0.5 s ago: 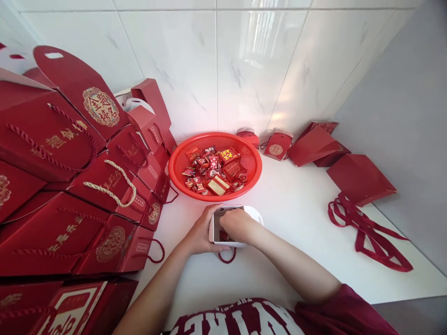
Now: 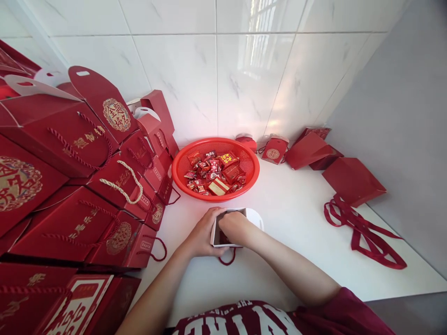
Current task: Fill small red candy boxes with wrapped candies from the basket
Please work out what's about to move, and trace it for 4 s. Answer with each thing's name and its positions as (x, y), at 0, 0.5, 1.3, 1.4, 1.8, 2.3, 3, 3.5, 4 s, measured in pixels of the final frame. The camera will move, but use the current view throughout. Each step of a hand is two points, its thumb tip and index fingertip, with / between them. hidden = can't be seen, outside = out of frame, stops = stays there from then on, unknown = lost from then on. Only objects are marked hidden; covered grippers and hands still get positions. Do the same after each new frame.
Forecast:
dark red candy packet with round cream label: hidden (226, 239) (230, 241) (230, 241) (233, 238) stops
long red-pink wrapped candy with gold ends: hidden hidden hidden hidden (223, 219) (252, 210) (248, 214) (239, 199) (239, 202)
left hand: (225, 250)/(226, 210) (229, 252)/(225, 209) (231, 257)/(226, 210) (231, 258)/(226, 211) (232, 256)/(228, 210) (231, 252)/(226, 209) (231, 253)/(225, 207) (235, 255)/(230, 209) (233, 256)/(228, 210)

